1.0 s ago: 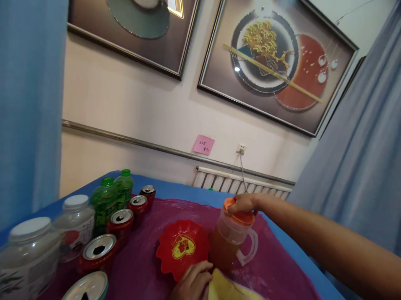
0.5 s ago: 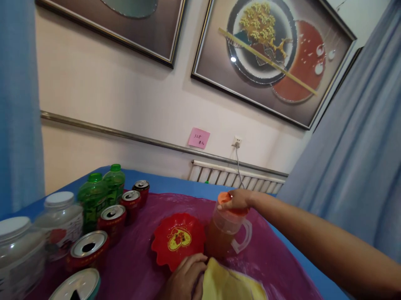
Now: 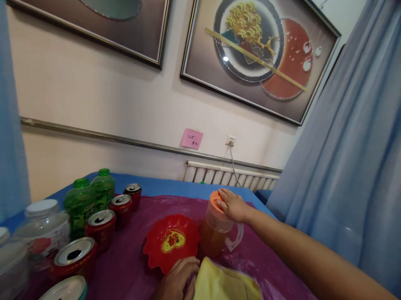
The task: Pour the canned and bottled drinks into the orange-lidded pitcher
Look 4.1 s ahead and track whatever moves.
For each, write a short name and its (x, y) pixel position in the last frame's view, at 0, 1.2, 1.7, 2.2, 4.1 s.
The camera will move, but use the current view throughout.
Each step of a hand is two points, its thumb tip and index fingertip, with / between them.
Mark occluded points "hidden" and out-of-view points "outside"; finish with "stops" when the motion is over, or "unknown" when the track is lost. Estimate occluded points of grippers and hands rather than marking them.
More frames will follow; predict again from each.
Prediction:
orange-lidded clear pitcher: (217, 226) (234, 206) (222, 217) stops
right hand: (217, 201)/(218, 191) (253, 188)/(255, 200) (239, 197)/(241, 203) (250, 198)/(247, 205) unknown

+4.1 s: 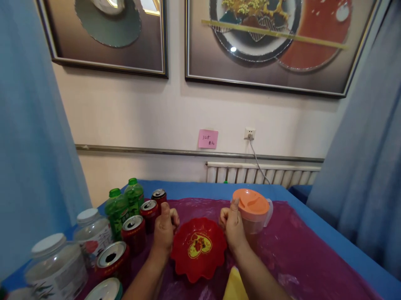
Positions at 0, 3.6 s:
green drink can: (105, 292) outside
left hand: (164, 204)/(176, 226) outside

